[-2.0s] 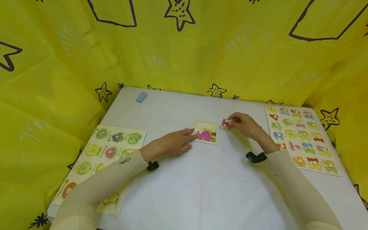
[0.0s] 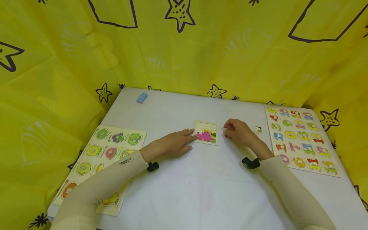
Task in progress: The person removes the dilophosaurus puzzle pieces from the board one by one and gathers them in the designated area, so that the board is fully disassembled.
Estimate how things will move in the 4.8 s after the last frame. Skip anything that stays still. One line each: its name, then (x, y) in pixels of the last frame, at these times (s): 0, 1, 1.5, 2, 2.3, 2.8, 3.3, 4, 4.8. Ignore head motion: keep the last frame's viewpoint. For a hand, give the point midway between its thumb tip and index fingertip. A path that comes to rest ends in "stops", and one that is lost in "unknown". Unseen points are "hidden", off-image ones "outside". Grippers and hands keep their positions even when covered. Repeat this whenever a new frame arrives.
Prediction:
pink and yellow jigsaw piece: (206, 132) (206, 131) (206, 131) (206, 131) (207, 131) (207, 131) (210, 130) (241, 126) (243, 138)
right hand: (227, 131) (210, 131) (210, 131) (210, 130) (210, 130) (211, 131) (216, 128) (247, 124) (247, 136)

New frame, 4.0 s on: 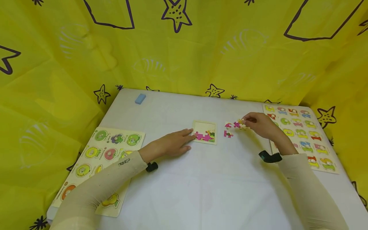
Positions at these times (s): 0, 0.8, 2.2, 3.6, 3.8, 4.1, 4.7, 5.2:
pink and yellow jigsaw piece: (239, 125) (242, 137) hidden hidden hidden hidden hidden hidden
yellow and dark green jigsaw piece: (212, 134) (212, 134) (212, 134) (211, 133) (211, 133) (211, 133) (211, 133) (217, 127)
right hand: (245, 123) (246, 135) (220, 132) (216, 132) (216, 133) (217, 134) (216, 134) (224, 127)

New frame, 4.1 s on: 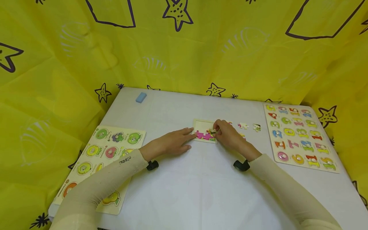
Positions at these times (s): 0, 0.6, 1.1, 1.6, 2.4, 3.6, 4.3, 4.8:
yellow and dark green jigsaw piece: (212, 132) (212, 132) (218, 126) (247, 122) (257, 137) hidden (258, 139) (258, 139)
right hand: (217, 133) (217, 133) (225, 126) (252, 122) (264, 135) (232, 132) (205, 134) (203, 134)

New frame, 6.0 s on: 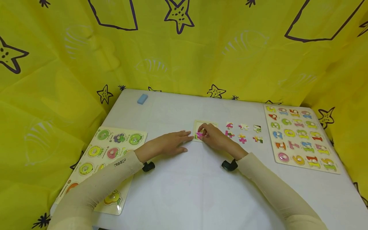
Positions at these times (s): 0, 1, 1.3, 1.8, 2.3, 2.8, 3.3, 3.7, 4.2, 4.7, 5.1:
pink and lime corner jigsaw piece: (199, 135) (198, 136) (200, 135) (215, 132) (231, 143) stops
right hand: (203, 135) (203, 135) (204, 135) (220, 132) (237, 143) (234, 144) (232, 141) (215, 136) (210, 138) stops

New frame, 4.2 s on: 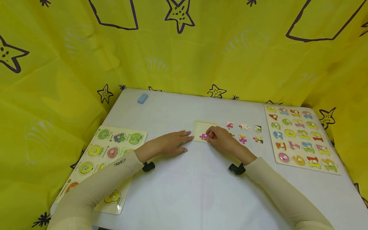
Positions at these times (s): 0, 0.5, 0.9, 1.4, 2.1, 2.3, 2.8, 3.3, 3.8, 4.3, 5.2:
mostly pink jigsaw piece: (204, 137) (204, 137) (204, 136) (205, 137) (205, 137) (208, 136) (234, 137) (243, 150) stops
right hand: (210, 138) (210, 138) (210, 137) (210, 137) (211, 137) (215, 136) (240, 136) (251, 148) (249, 150) (242, 146) (216, 136)

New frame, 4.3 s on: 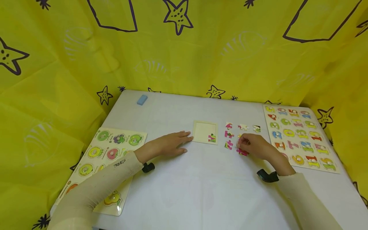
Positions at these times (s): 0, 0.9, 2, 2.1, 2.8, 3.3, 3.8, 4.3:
green and pink corner jigsaw piece: (212, 138) (213, 137) (213, 137) (213, 137) (213, 138) (230, 132) (254, 148) (258, 152)
right hand: (241, 146) (215, 136) (215, 138) (215, 138) (217, 136) (233, 134) (257, 145) (261, 149)

